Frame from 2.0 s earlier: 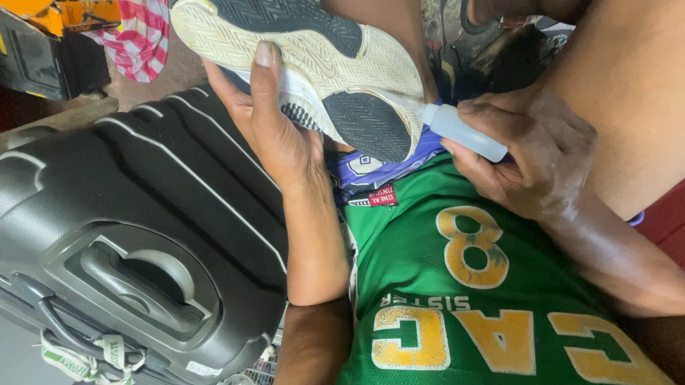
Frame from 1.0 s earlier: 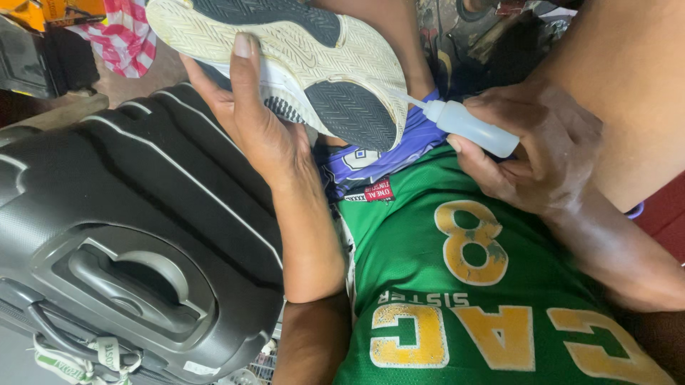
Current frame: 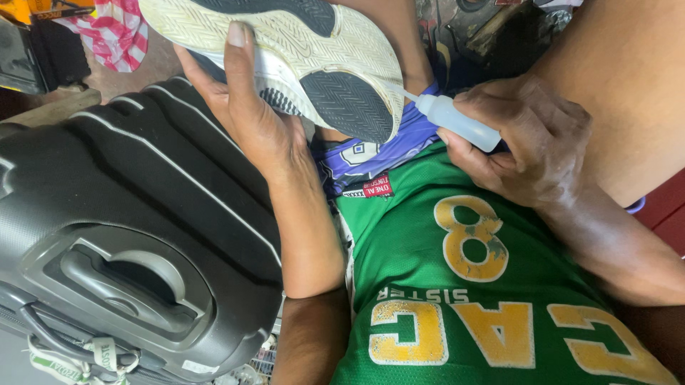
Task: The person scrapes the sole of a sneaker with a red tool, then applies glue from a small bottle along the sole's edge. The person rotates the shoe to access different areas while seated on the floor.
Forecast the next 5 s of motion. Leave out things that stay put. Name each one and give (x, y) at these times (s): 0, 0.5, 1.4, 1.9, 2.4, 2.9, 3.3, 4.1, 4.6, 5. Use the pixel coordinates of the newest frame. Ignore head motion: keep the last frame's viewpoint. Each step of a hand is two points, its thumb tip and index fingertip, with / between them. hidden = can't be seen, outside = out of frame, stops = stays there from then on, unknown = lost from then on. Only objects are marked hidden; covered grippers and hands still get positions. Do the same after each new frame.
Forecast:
white and dark gray sneaker: (278, 49) (269, 44) (275, 45) (288, 55) (292, 63) (289, 57) (290, 62) (319, 57) (310, 59) (296, 68)
small translucent glue bottle: (459, 122) (457, 127) (490, 78) (409, 53) (401, 60) (398, 63) (402, 62) (406, 41) (412, 30) (421, 51)
left hand: (235, 44)/(185, 27) (222, 41)/(176, 20) (208, 38)/(197, 14) (235, 48)/(214, 36) (244, 56)/(218, 44) (242, 52)/(218, 44) (246, 51)/(218, 39) (284, 37)/(222, 25) (274, 41)/(211, 23) (234, 69)/(223, 32)
right hand: (443, 123)/(468, 104) (441, 129)/(466, 109) (475, 97)/(509, 56) (370, 68)/(394, 42) (369, 82)/(390, 47) (368, 92)/(384, 46) (369, 89)/(382, 42) (356, 68)/(376, 26) (369, 60)/(384, 32) (365, 75)/(386, 59)

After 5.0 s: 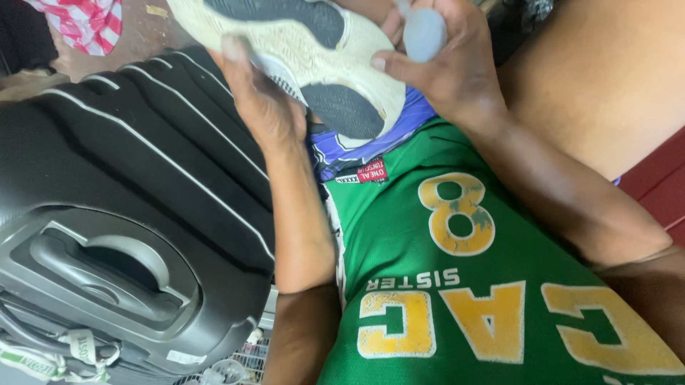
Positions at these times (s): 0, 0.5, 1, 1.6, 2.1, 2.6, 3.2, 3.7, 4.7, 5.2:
white and dark gray sneaker: (294, 51) (259, 54) (199, 50) (200, 38) (210, 39) (215, 41) (222, 36) (258, 23) outside outside
small translucent glue bottle: (424, 33) (461, 23) (543, 71) (492, 99) (472, 94) (462, 98) (464, 95) outside outside outside
left hand: (229, 51)/(216, 14) (177, 73)/(187, 33) (97, 132)/(103, 57) (112, 127)/(127, 53) (123, 118)/(139, 42) (147, 111)/(156, 44) (151, 98)/(163, 30) (156, 59)/outside (341, 52)/outside (351, 51)/outside
right hand: (366, 58)/(388, 42) (414, 57)/(434, 38) (546, 88)/(563, 35) (480, 114)/(504, 63) (457, 105)/(483, 66) (449, 110)/(473, 73) (456, 110)/(494, 82) (440, 10)/outside (396, 30)/outside (402, 34)/outside

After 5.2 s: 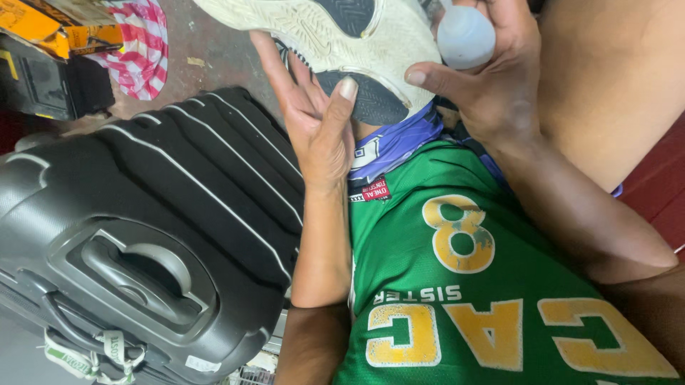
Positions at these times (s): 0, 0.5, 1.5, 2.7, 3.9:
white and dark gray sneaker: (332, 37) (334, 41) (333, 57) (241, 36) (248, 38)
small translucent glue bottle: (464, 36) (453, 49) (430, 67) (521, 90) (482, 98)
left hand: (357, 92)/(262, 34) (371, 95)/(285, 33) (369, 104)/(311, 45) (327, 99)/(257, 45) (335, 101)/(260, 45)
right hand: (401, 78)/(445, 12) (399, 82)/(440, 30) (395, 93)/(419, 65) (499, 104)/(530, 56) (465, 111)/(493, 73)

